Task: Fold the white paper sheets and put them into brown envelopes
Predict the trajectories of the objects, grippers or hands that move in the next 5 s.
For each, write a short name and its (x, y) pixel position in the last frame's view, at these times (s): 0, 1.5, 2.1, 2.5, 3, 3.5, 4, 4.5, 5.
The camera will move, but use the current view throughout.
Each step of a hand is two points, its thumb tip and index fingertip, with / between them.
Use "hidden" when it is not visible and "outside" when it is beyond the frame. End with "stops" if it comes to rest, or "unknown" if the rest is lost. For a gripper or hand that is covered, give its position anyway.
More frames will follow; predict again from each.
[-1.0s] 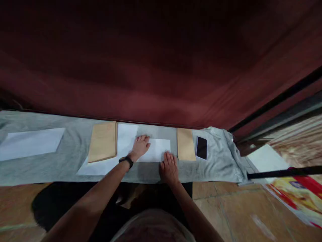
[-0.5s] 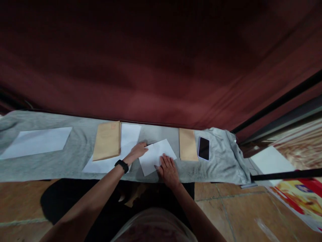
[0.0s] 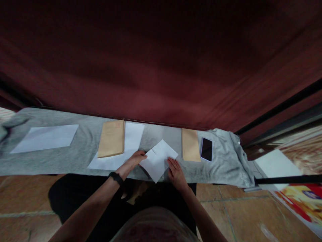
folded white paper sheet: (159, 160) (163, 153) (164, 151) (164, 152) (162, 151) stops
left hand: (147, 158)/(146, 158) (153, 158)/(154, 156) (154, 156)/(153, 158) (153, 156)/(152, 152) (167, 163)/(169, 154) (165, 164)/(170, 154) (164, 162)/(166, 152) (157, 157)/(155, 147) (168, 158)/(169, 149)
right hand: (170, 170)/(167, 160) (172, 163)/(171, 160) (172, 161)/(172, 160) (172, 160)/(172, 161) (172, 161)/(172, 161) (163, 158)/(163, 150) (164, 159)/(166, 150) (166, 161)/(172, 152) (169, 162)/(171, 153)

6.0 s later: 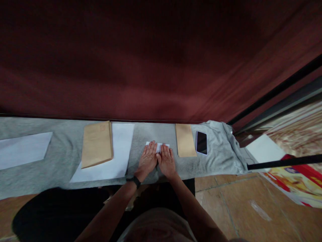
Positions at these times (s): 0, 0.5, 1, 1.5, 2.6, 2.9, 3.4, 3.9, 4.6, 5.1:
left hand: (155, 155)/(156, 145) (155, 154)/(150, 144) (154, 154)/(150, 143) (141, 144)/(146, 142) (153, 158)/(155, 147) (153, 156)/(151, 145) (150, 156)/(148, 146) (154, 158)/(153, 148) (159, 156)/(159, 146) (155, 156)/(151, 146)
right hand: (158, 155)/(161, 147) (165, 154)/(168, 146) (167, 153)/(165, 150) (169, 147)/(168, 145) (154, 156)/(155, 147) (159, 155)/(160, 146) (165, 156)/(167, 147) (156, 149)/(157, 141) (161, 160)/(161, 151) (162, 164)/(167, 154)

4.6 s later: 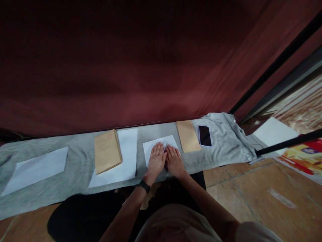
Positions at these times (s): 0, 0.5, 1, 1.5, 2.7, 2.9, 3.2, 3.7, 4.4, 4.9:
left hand: (164, 154)/(163, 145) (161, 155)/(155, 146) (152, 156)/(146, 148) (164, 159)/(164, 148) (157, 154)/(150, 146) (156, 157)/(149, 149) (154, 162)/(149, 152) (169, 167)/(168, 156) (165, 157)/(162, 148) (162, 148)/(158, 140)
right hand: (166, 158)/(165, 149) (168, 161)/(171, 151) (173, 165)/(177, 155) (163, 154)/(161, 148) (166, 153)/(169, 143) (166, 156)/(170, 145) (168, 158)/(172, 148) (170, 159)/(172, 149) stops

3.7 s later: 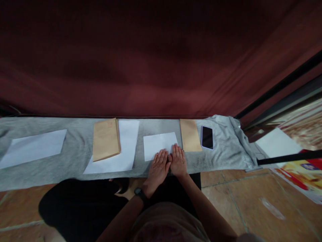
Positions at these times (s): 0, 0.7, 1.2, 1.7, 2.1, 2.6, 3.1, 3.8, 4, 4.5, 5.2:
left hand: (168, 164)/(168, 152) (165, 153)/(162, 144) (163, 143)/(159, 135) (160, 146)/(157, 137) (162, 154)/(161, 143) (153, 153)/(149, 144) (149, 150)/(143, 144) (150, 150)/(148, 149) (144, 148)/(145, 149) (150, 146)/(150, 143) (151, 154)/(152, 145)
right hand: (170, 156)/(173, 146) (170, 156)/(173, 146) (170, 156)/(173, 146) (170, 155)/(174, 146) (170, 156)/(174, 146) (172, 160)/(177, 149) (172, 160)/(177, 150) (167, 157)/(165, 146) (165, 154)/(161, 146) (172, 141)/(168, 143) (162, 157)/(162, 149)

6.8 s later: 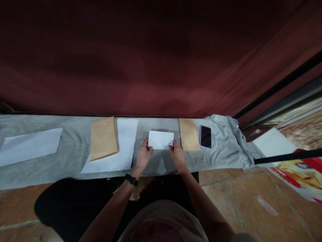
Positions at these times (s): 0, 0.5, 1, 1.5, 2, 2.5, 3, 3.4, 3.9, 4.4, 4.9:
left hand: (150, 147)/(149, 139) (159, 150)/(161, 141) (158, 148)/(158, 138) (156, 146)/(152, 136) (165, 153)/(168, 143) (165, 153)/(169, 144) (158, 143)/(158, 135) (154, 141)/(149, 133) (149, 142)/(145, 134) (161, 150)/(158, 140) (151, 144)/(152, 138)
right hand: (171, 147)/(172, 142) (169, 145)/(170, 139) (162, 149)/(165, 140) (165, 151)/(170, 141) (167, 150)/(169, 142) (164, 145)/(164, 137) (163, 144)/(167, 136) (165, 144)/(171, 136) (167, 148)/(173, 139) (164, 155)/(167, 146) (165, 156)/(169, 146)

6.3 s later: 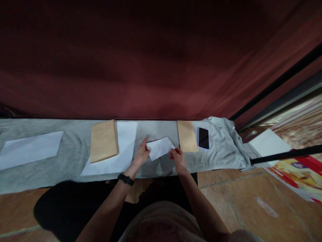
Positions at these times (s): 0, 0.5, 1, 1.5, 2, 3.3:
left hand: (150, 149)/(148, 137) (156, 149)/(156, 141) (160, 154)/(159, 145) (154, 154)/(155, 145) (153, 154)/(149, 145) (98, 149)/(95, 150)
right hand: (171, 147)/(172, 150) (170, 154)/(169, 157) (173, 153)/(171, 158) (158, 151)/(156, 144) (161, 151)/(165, 142) (162, 151)/(166, 142)

